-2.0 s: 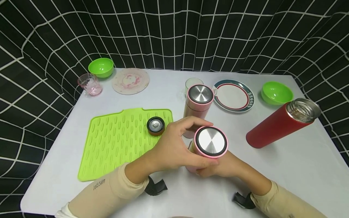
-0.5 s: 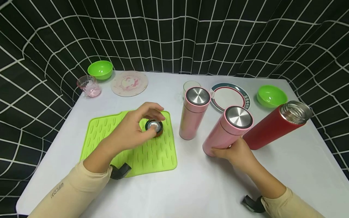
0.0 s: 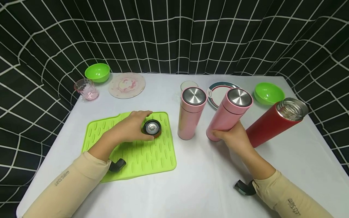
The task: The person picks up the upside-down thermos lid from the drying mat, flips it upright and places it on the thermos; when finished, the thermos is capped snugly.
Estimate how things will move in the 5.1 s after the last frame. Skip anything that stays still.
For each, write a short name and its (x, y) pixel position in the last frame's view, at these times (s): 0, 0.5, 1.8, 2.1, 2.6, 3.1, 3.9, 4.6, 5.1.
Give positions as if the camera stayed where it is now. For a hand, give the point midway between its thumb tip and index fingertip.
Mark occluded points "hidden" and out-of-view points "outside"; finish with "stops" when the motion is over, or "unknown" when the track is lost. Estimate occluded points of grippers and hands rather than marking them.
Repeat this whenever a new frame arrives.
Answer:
red thermos lid: (152, 128) (152, 129) (189, 158) (190, 156) (165, 130) (160, 124) (200, 143) (215, 146) (213, 148)
red thermos body: (271, 125) (271, 125) (271, 125) (271, 125) (271, 125) (271, 125) (210, 167) (202, 163) (200, 161)
left hand: (156, 124) (156, 132) (194, 161) (197, 161) (174, 134) (167, 127) (205, 148) (219, 152) (219, 152)
right hand: (221, 124) (229, 128) (199, 160) (202, 164) (289, 134) (266, 129) (203, 166) (198, 173) (200, 171)

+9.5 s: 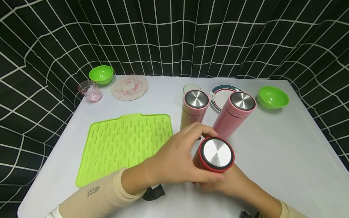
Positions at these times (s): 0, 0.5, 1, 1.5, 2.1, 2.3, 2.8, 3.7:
red thermos lid: (216, 154) (216, 155) (215, 154) (215, 154) (216, 154) (216, 156) (220, 157) (300, 109)
red thermos body: (202, 165) (202, 167) (202, 166) (203, 166) (202, 168) (203, 166) (205, 167) (274, 127)
left hand: (223, 158) (222, 157) (223, 156) (224, 158) (224, 158) (224, 158) (221, 157) (161, 129)
right hand: (200, 178) (200, 177) (200, 176) (199, 177) (200, 177) (200, 179) (204, 178) (263, 130)

